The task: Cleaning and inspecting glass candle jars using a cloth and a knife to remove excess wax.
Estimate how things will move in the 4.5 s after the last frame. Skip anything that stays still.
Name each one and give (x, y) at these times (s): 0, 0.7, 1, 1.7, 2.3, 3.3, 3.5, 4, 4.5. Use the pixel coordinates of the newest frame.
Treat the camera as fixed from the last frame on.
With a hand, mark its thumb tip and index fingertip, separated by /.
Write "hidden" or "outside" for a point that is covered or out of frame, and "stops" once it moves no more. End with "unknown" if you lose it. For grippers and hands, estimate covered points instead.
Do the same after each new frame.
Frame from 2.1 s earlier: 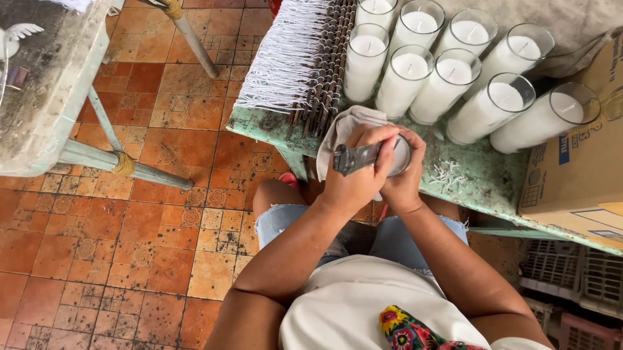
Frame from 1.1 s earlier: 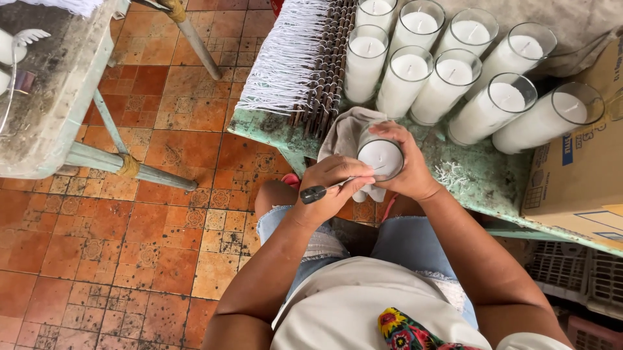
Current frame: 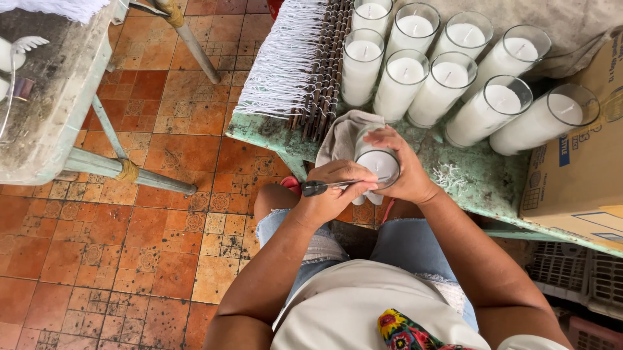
white candle in glass jar: (377, 160) (378, 161) (381, 160) (387, 142) (361, 161) (358, 166) stops
dark metal knife: (338, 185) (337, 189) (330, 179) (317, 194) (294, 193) (299, 182) (284, 175) (279, 189) (299, 211)
left hand: (375, 180)/(377, 176) (372, 185)/(372, 180) (353, 175)/(354, 174) (341, 177)/(348, 171) (321, 180)/(322, 164) (301, 172)/(305, 162) (291, 164)/(291, 153) (300, 175)/(304, 164) (325, 187)/(336, 180)
right hand: (363, 191)/(374, 147) (363, 189)/(379, 147) (367, 190)/(387, 148) (373, 162)/(404, 111) (341, 177)/(356, 144) (336, 178)/(350, 150) (340, 178)/(356, 153) (339, 180)/(355, 152) (340, 179)/(349, 152)

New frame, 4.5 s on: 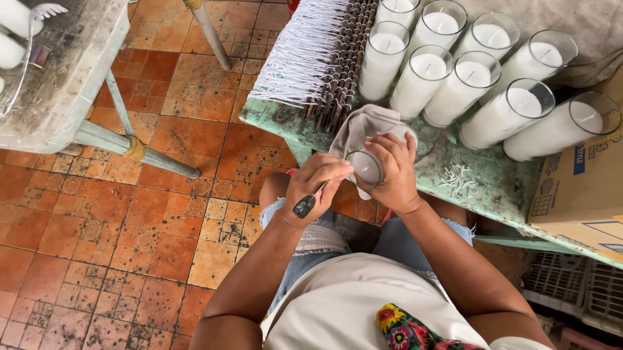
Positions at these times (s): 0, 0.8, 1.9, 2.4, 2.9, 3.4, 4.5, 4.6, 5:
white candle in glass jar: (373, 160) (372, 164) (392, 159) (390, 164) (384, 167) (392, 166) (387, 167) (387, 167) (392, 168)
dark metal knife: (313, 196) (309, 174) hidden (315, 163) (329, 169) (314, 161) (321, 168) stops
left hand: (342, 175)/(353, 169) (327, 167)/(331, 163) (355, 181)/(361, 169) (342, 156)/(342, 141) (347, 164)/(350, 153) (321, 152)/(318, 144) (336, 163)/(332, 158) (335, 163)/(331, 159) (329, 161)/(325, 155)
right hand: (354, 170)/(366, 143) (350, 174)/(362, 151) (372, 160)/(407, 137) (375, 175)/(399, 144) (362, 175)/(384, 155) (366, 170)/(395, 154) (362, 174)/(388, 159) (362, 175)/(387, 161) (365, 174)/(397, 158)

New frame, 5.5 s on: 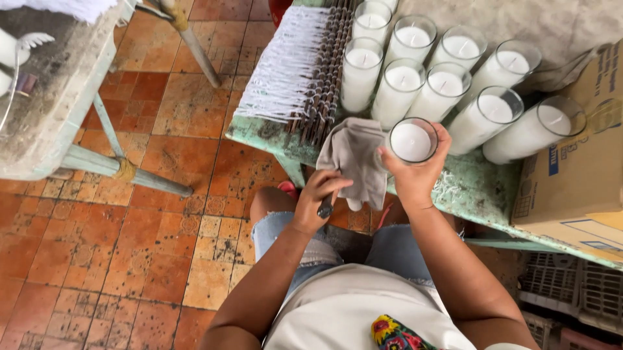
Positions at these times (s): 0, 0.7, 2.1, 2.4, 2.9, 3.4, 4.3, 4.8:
white candle in glass jar: (410, 143) (389, 133) (386, 131) (385, 135) (388, 140) (406, 146) (387, 186) (380, 261)
dark metal knife: (327, 202) (285, 154) (250, 82) (314, 82) (302, 94) stops
beige cloth: (354, 160) (354, 160) (354, 160) (354, 160) (349, 161) (210, 177) (223, 198) (362, 224)
left hand: (336, 181)/(351, 178) (306, 139)/(307, 125) (282, 70)/(287, 59) (309, 97)/(304, 78) (329, 161)/(320, 157) (203, 180)/(212, 180) (187, 205)/(188, 206) (365, 204)/(372, 213)
right hand: (377, 148)/(430, 125) (362, 146)/(412, 125) (362, 152)/(402, 120) (359, 152)/(396, 118) (361, 155)/(395, 121) (382, 159)/(413, 131) (387, 217)/(363, 164) (421, 270)/(345, 261)

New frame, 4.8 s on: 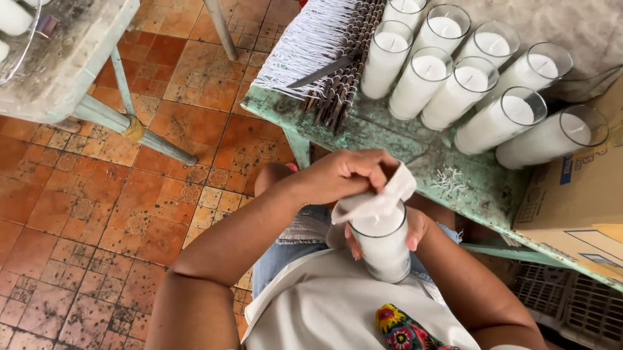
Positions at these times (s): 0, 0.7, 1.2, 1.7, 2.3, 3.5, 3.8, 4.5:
white candle in glass jar: (383, 243) (380, 242) (382, 214) (379, 234) (377, 236) (380, 239) (392, 207) (425, 196)
beige cloth: (375, 199) (348, 214) (360, 193) (376, 195) (347, 217) (351, 227) (359, 203) (339, 217)
left hand: (376, 185)/(383, 193) (383, 204)/(372, 190) (370, 180)/(370, 168) (379, 195)/(390, 186) (372, 198)/(363, 191) (377, 203)/(372, 201) (372, 185)/(373, 174) (349, 173)/(354, 168)
right hand: (423, 256)/(348, 239) (375, 257)/(344, 212) (368, 238)/(367, 196) (382, 260)/(358, 214) (360, 257)/(363, 217) (401, 235)/(368, 224) (412, 177)/(383, 189) (461, 215)/(471, 175)

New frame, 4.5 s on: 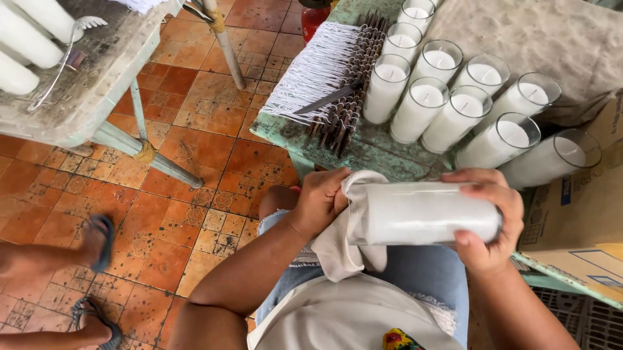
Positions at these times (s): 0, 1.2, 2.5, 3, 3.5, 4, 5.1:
white candle in glass jar: (424, 213) (403, 207) (404, 200) (421, 196) (429, 187) (408, 195) (465, 168)
beige cloth: (343, 233) (352, 217) (343, 210) (339, 209) (349, 223) (358, 201) (341, 167)
left hand: (352, 191)/(357, 187) (372, 191)/(371, 183) (360, 189)/(353, 170) (356, 177)/(353, 164) (371, 159)/(365, 171) (372, 202)/(367, 168) (339, 157)/(355, 158)
right hand: (460, 230)/(467, 193) (461, 164)/(393, 178) (434, 168)/(406, 169) (463, 203)/(453, 165) (478, 214)/(493, 138) (446, 162)/(421, 157) (526, 174)/(494, 152)

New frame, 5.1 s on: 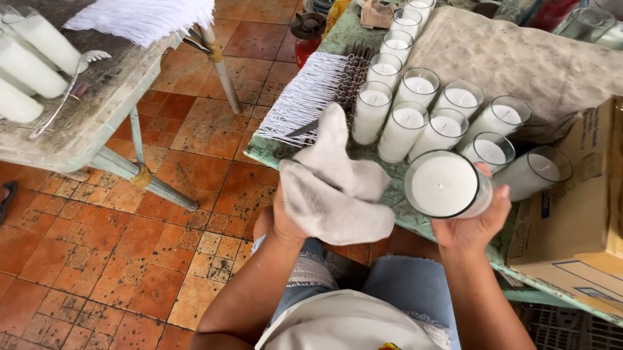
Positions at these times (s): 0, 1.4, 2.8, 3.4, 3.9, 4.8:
white candle in glass jar: (449, 186) (362, 246) (390, 227) (401, 196) (406, 219) (393, 233)
beige cloth: (333, 187) (325, 212) (367, 231) (330, 204) (347, 197) (352, 248)
left hand: (331, 178)/(346, 178) (346, 162)/(347, 194) (377, 172)/(376, 189) (413, 184)/(385, 190) (335, 178)/(356, 172) (384, 215)/(383, 215)
right hand: (504, 190)/(475, 170) (392, 244)/(347, 223) (387, 244)/(376, 197) (368, 203)/(405, 166) (371, 237)/(417, 194) (365, 254)/(395, 202)

